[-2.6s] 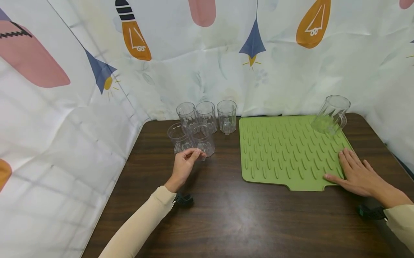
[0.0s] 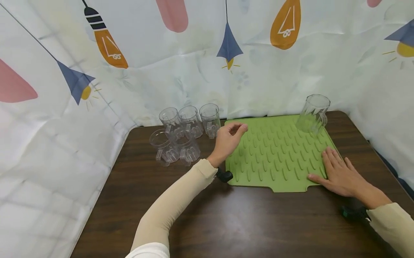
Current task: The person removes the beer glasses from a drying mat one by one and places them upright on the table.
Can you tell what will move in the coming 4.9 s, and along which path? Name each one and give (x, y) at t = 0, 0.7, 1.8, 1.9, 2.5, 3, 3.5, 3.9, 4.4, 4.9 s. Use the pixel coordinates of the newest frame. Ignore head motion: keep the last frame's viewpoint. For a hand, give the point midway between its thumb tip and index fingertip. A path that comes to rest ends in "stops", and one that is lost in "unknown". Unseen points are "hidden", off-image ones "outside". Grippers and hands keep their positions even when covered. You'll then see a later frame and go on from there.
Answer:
clear beer glass with handle: (313, 113) (313, 113) (313, 113) (313, 113) (313, 113) (313, 114) (315, 115) (312, 116) (309, 118) (306, 119)
left hand: (242, 126) (280, 124) (314, 123) (315, 123) (321, 124) (320, 125) (315, 125) (309, 125) (306, 126) (301, 128)

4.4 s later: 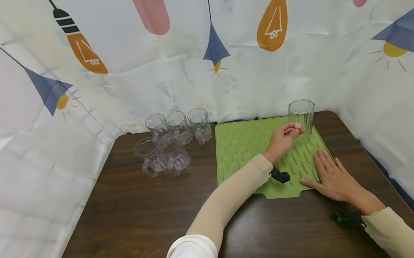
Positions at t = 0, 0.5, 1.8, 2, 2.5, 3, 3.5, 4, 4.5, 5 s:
clear beer glass with handle: (301, 120) (297, 122) (278, 128) (276, 129) (268, 130) (262, 135) (254, 141) (248, 145) (245, 144) (241, 141)
left hand: (298, 129) (293, 131) (275, 139) (271, 140) (261, 141) (254, 149) (243, 156) (235, 160) (230, 159) (227, 156)

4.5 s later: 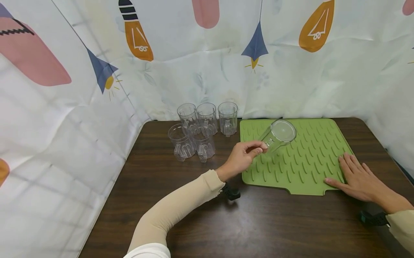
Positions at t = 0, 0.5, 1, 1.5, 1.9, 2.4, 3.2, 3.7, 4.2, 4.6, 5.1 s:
clear beer glass with handle: (277, 138) (274, 134) (271, 132) (270, 132) (270, 132) (270, 135) (269, 142) stops
left hand: (261, 151) (259, 147) (259, 144) (259, 143) (259, 145) (255, 151) (261, 159) (260, 162) stops

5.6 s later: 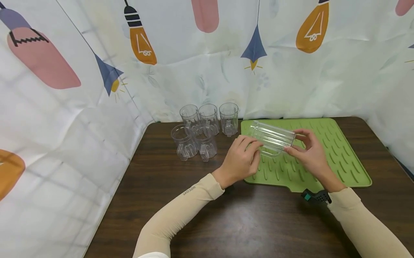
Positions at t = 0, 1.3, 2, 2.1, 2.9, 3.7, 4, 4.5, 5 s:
clear beer glass with handle: (272, 136) (275, 131) (272, 131) (272, 132) (272, 130) (271, 128) (267, 126) (261, 127) (251, 129)
left hand: (256, 147) (252, 143) (250, 140) (250, 139) (252, 139) (254, 138) (254, 138) (250, 139) (242, 142)
right hand: (284, 141) (287, 135) (284, 138) (284, 138) (284, 138) (284, 136) (294, 130) (316, 128) (329, 137)

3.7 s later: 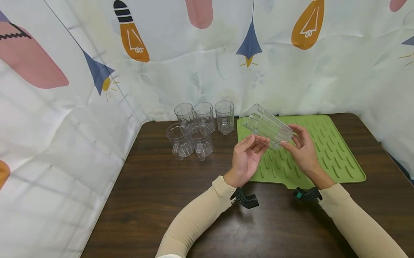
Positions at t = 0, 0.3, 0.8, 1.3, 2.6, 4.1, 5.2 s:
clear beer glass with handle: (268, 126) (264, 125) (258, 125) (248, 128) (233, 136) (225, 140) (223, 140)
left hand: (251, 137) (251, 137) (247, 138) (238, 140) (225, 150) (220, 155) (218, 154)
right hand: (281, 133) (290, 128) (313, 125) (325, 134) (328, 158) stops

